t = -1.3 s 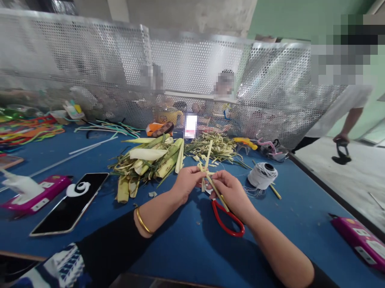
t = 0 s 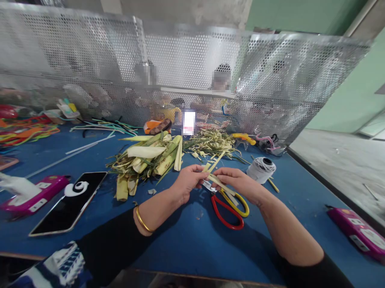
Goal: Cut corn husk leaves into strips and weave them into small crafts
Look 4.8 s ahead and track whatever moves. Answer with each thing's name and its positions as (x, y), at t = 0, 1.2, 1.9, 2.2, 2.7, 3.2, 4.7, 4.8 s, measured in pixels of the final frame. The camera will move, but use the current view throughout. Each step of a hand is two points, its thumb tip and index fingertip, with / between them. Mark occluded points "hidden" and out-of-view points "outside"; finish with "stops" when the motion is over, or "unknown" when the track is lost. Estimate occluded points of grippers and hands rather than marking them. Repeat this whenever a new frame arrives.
woven cross of corn husk strips: (208, 174) (209, 172) (211, 175) (213, 180) (218, 191) (220, 194) (206, 170) (207, 168)
left hand: (213, 174)/(206, 173) (210, 177)/(206, 176) (213, 181)/(208, 179) (211, 186)/(214, 184) (216, 196)/(217, 201) (222, 199)/(217, 205) (213, 172)/(209, 175) (215, 172)/(210, 175)
right hand: (215, 178)/(213, 182) (216, 168)/(220, 179) (215, 174)/(217, 180) (212, 173)/(211, 178) (215, 176)/(219, 181) (218, 167)/(222, 174) (202, 185)/(200, 186) (205, 182)/(203, 186)

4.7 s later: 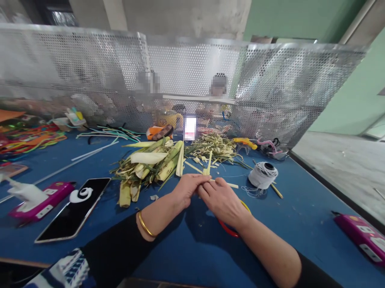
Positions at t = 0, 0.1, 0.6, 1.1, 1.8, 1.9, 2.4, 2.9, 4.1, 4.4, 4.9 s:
woven cross of corn husk strips: (208, 176) (208, 174) (205, 172) (206, 172) (215, 186) (214, 185) (214, 188) (217, 193) (214, 183) (216, 185) (211, 172)
left hand: (214, 177)/(211, 181) (216, 178)/(211, 180) (209, 172)/(208, 174) (208, 173)/(205, 174) (221, 185)/(213, 192) (220, 186)/(215, 192) (218, 180)/(219, 191) (221, 193)/(212, 203) (223, 184)/(214, 194) (223, 184)/(218, 193) (217, 175)/(216, 174)
right hand: (204, 191)/(201, 192) (206, 188)/(205, 192) (206, 192)/(201, 183) (215, 180)/(219, 193) (216, 174)/(219, 182) (216, 174)/(220, 180) (233, 164)/(236, 179) (214, 179)/(218, 186) (214, 173)/(214, 183) (219, 170)/(216, 178) (210, 182)/(212, 190)

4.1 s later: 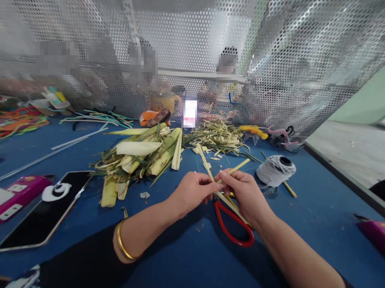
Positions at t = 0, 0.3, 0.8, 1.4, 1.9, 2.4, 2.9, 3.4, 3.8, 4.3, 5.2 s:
woven cross of corn husk strips: (217, 183) (219, 184) (213, 168) (210, 170) (212, 174) (209, 174) (215, 184) (210, 174) (211, 177) (221, 192) (208, 171)
left hand: (229, 185)/(215, 196) (229, 185)/(221, 195) (221, 173)/(220, 172) (216, 171)/(215, 173) (223, 175)/(213, 181) (213, 164)/(215, 177) (224, 184)/(218, 192) (221, 174)/(211, 179) (214, 168)/(217, 181) (225, 195)/(224, 207) (214, 172)/(217, 174)
right hand: (217, 172)/(217, 182) (223, 167)/(219, 175) (211, 181)/(214, 190) (212, 182)/(215, 194) (215, 185)/(217, 197) (222, 168)/(223, 181) (221, 170)/(227, 182) (212, 184)/(224, 200) (235, 166)/(232, 169) (219, 177)/(222, 184) (206, 190)/(214, 202)

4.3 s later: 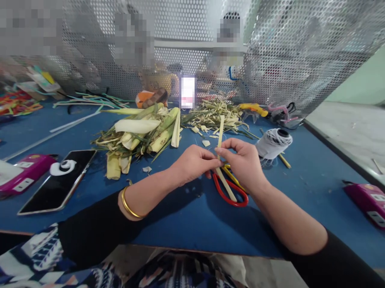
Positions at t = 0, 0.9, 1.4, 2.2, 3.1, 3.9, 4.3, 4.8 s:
woven cross of corn husk strips: (218, 162) (205, 143) (204, 144) (210, 144) (210, 146) (210, 149) (212, 150) (206, 156)
left hand: (222, 164)/(220, 174) (212, 143)/(214, 145) (210, 143)/(210, 146) (216, 146)/(217, 146) (215, 143)/(216, 150) (213, 145)/(217, 147) (214, 148)/(217, 149) (214, 148)/(212, 160)
right hand: (216, 149)/(220, 155) (204, 160)/(212, 171) (216, 146)/(217, 149) (223, 145)/(215, 149) (236, 137)/(228, 132) (218, 149)/(212, 155) (214, 151)/(211, 156) (237, 133)/(232, 138)

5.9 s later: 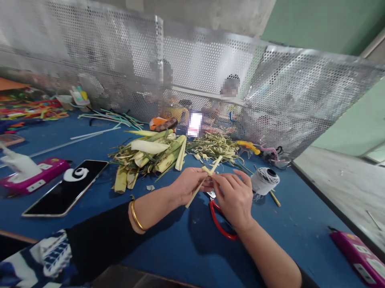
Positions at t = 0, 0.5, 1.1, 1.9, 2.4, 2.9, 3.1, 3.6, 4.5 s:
left hand: (213, 177)/(215, 177) (213, 177)/(213, 175) (216, 178)/(214, 176) (219, 179)/(217, 178) (207, 172)/(206, 171) (217, 179)/(218, 179) (220, 179)/(222, 181) (208, 176)/(203, 170) (211, 184)/(209, 178)
right hand: (216, 179)/(211, 181) (206, 186)/(198, 183) (201, 191)/(197, 193) (214, 176)/(215, 180) (211, 184)/(202, 183) (219, 175)/(216, 180) (219, 176)/(220, 184) (224, 178)/(222, 175) (217, 180)/(215, 186)

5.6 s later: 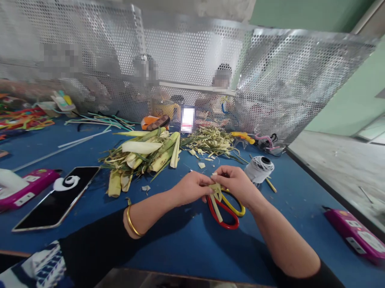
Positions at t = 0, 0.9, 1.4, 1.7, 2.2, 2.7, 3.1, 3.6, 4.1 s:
woven cross of corn husk strips: (215, 189) (218, 194) (211, 180) (211, 180) (198, 167) (204, 166) (202, 168) (203, 166) (207, 173)
left hand: (214, 193)/(220, 197) (223, 200)/(216, 208) (216, 182)/(213, 190) (215, 184)/(214, 189) (205, 162)/(204, 167) (211, 169)/(211, 172) (208, 168)/(206, 171) (208, 167)/(204, 171) (213, 165)/(209, 177)
right hand: (211, 175)/(216, 181) (215, 165)/(215, 173) (211, 170)/(218, 178) (213, 167)/(219, 175) (202, 178)/(202, 184) (207, 181)/(207, 190) (203, 185)/(203, 196) (209, 173)/(210, 181) (214, 165)/(213, 172)

